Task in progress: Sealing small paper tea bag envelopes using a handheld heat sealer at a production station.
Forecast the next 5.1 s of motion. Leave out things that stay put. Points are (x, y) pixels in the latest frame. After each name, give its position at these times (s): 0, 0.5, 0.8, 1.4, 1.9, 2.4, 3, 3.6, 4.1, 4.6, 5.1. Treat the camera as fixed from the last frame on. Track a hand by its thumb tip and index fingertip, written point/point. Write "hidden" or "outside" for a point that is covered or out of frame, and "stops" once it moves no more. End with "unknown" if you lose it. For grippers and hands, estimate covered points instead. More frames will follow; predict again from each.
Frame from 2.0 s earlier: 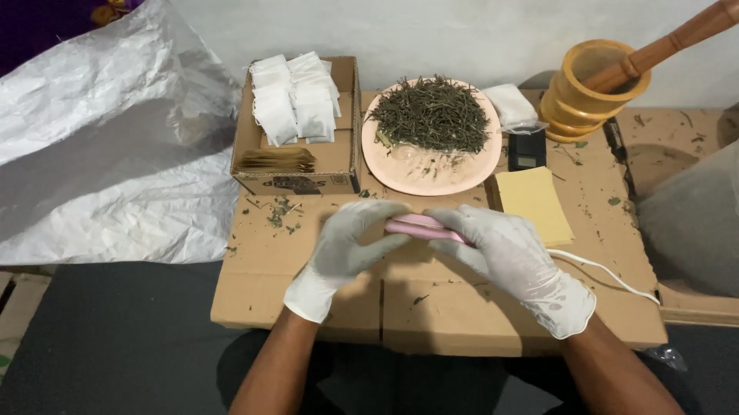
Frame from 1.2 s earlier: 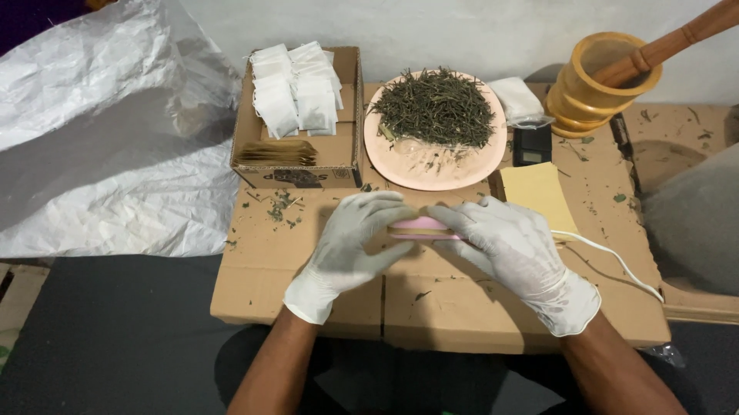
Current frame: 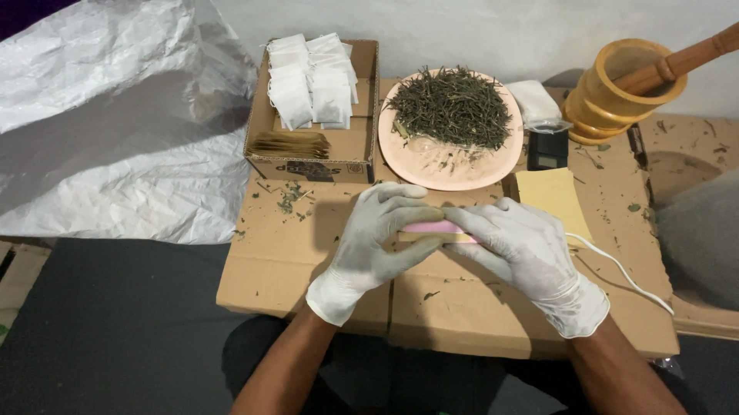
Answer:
left hand: (447, 248)/(443, 216) (449, 246)/(442, 215) (447, 247)/(440, 218) (443, 245)/(436, 220) (424, 234)/(421, 225) (424, 225)/(423, 223) (418, 221)/(423, 224) (416, 214)/(425, 223) (428, 236)/(427, 220) (439, 245)/(433, 219) (439, 241)/(433, 211)
right hand: (455, 241)/(449, 215) (453, 240)/(449, 217) (452, 241)/(449, 216) (451, 245)/(449, 220) (445, 247)/(438, 224) (443, 250)/(436, 228) (443, 252)/(438, 231) (444, 252)/(436, 230) (447, 249)/(440, 227) (443, 244)/(434, 222) (450, 241)/(439, 217)

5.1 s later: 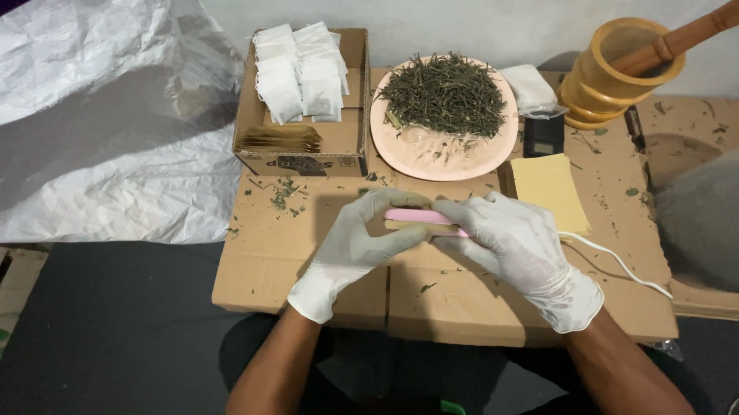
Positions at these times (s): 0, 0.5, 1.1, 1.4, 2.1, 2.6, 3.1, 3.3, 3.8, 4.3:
pink handheld heat sealer: (440, 221) (442, 221) (458, 212) (465, 207) (464, 207) (463, 207) (457, 215) stops
left hand: (431, 234)/(425, 203) (436, 241)/(427, 202) (437, 237)/(435, 213) (424, 234)/(417, 237) (430, 239)/(425, 240) (442, 236)/(437, 239) (421, 237)/(421, 235) (429, 233)/(431, 230) stops
right hand: (444, 234)/(432, 209) (447, 230)/(436, 205) (458, 229)/(452, 196) (463, 222)/(451, 197) (465, 227)/(452, 203) (463, 224)/(449, 202) (458, 229)/(447, 212) (455, 229)/(444, 215) (452, 227)/(442, 210) (454, 225)/(444, 208)

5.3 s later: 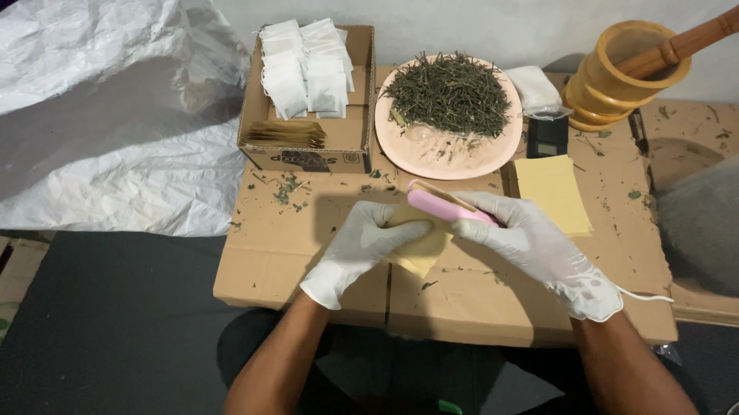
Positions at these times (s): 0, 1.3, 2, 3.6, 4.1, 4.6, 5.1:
pink handheld heat sealer: (456, 209) (439, 228) (453, 243) stops
brown paper envelope: (419, 234) (361, 173) (333, 117) (299, 97) (296, 122) (293, 129) hidden
left hand: (437, 225)/(434, 228) (359, 172)/(364, 184) (341, 173)/(352, 166) (268, 93)/(270, 90) (274, 108)/(279, 104) (270, 120)/(277, 122) (323, 99)/(302, 131)
right hand: (451, 228)/(443, 203) (411, 230)/(422, 192) (362, 121)/(365, 117) (663, 195)/(636, 196) (644, 203)/(632, 201) stops

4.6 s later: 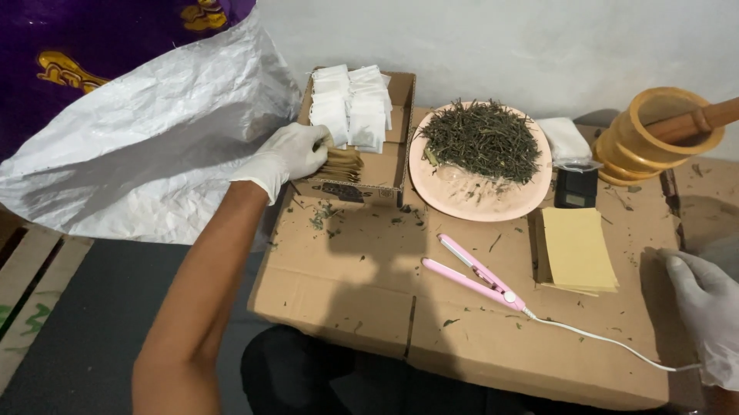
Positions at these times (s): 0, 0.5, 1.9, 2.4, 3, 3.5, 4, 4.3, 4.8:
white tea bag: hidden hidden hidden hidden (386, 111) (492, 249) (523, 234) (496, 240) (452, 233)
left hand: (319, 149)/(324, 150) (369, 135)/(345, 160) (326, 109)/(322, 104) (312, 106)/(316, 99) (386, 98)/(385, 99) (514, 256)/(510, 237) (481, 274)/(481, 272) (488, 275)/(489, 214) (447, 241)/(435, 185)
right hand: (675, 260)/(664, 253) (673, 261)/(664, 253) (666, 262)/(655, 253) (667, 262)/(659, 252) (700, 242)/(689, 225) (512, 238)/(512, 216) (542, 213)/(539, 212) (516, 227)/(514, 225) (494, 241)/(502, 221)

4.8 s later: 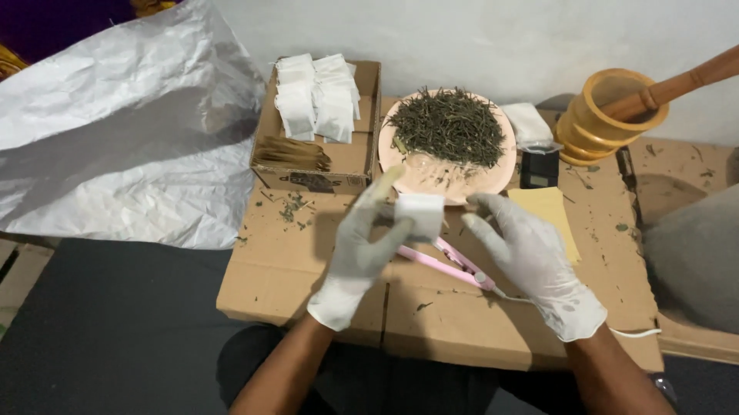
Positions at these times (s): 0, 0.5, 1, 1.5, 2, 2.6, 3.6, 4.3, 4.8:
pink handheld heat sealer: (449, 264) (442, 256) (480, 240) (496, 245) (472, 248) (471, 247) (470, 248) (466, 250) (463, 253)
white tea bag: (419, 217) (384, 204) (385, 209) (425, 234) (447, 243) (452, 253) (452, 254) (445, 247) (440, 247)
left hand: (415, 225)/(399, 170) (376, 214)/(357, 162) (376, 215)/(365, 166) (411, 244)/(411, 199) (429, 251)/(435, 210) (439, 255)/(443, 214) (442, 256)/(445, 211) (443, 259)/(439, 207) (436, 263)/(435, 217)
right hand: (462, 225)/(470, 206) (430, 283)/(446, 244) (474, 259)/(480, 229) (496, 259)/(488, 228) (474, 270)/(468, 236) (473, 261)/(466, 232) (472, 262)/(465, 238) (467, 265)/(461, 243) (465, 267)/(459, 247)

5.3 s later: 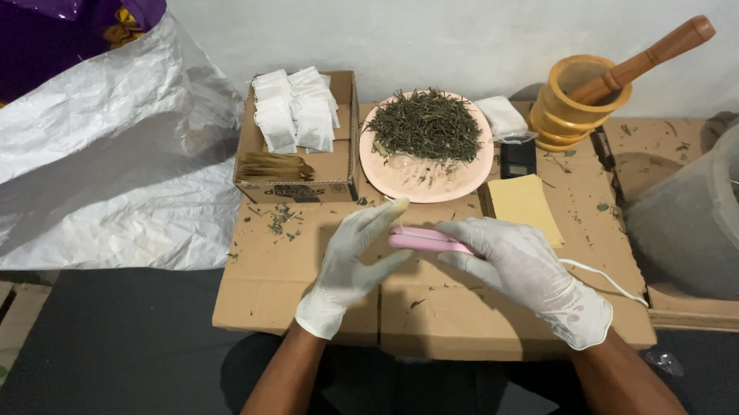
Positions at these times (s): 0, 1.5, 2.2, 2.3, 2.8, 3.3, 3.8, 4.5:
pink handheld heat sealer: (442, 242) (440, 249) (443, 227) (443, 226) (441, 224) (438, 224) (438, 222) (453, 212)
left hand: (415, 255)/(404, 206) (417, 262)/(419, 226) (412, 248)/(380, 181) (413, 247)/(379, 182) (417, 242)/(414, 239) (413, 243)/(407, 248) (415, 243)/(409, 244) (417, 246)/(418, 238)
right hand: (443, 255)/(434, 236) (439, 260)/(429, 241) (442, 237)/(432, 228) (444, 235)/(435, 230) (439, 231)/(429, 231) (436, 230)/(429, 233) (436, 231)/(427, 227) (456, 218)/(444, 220)

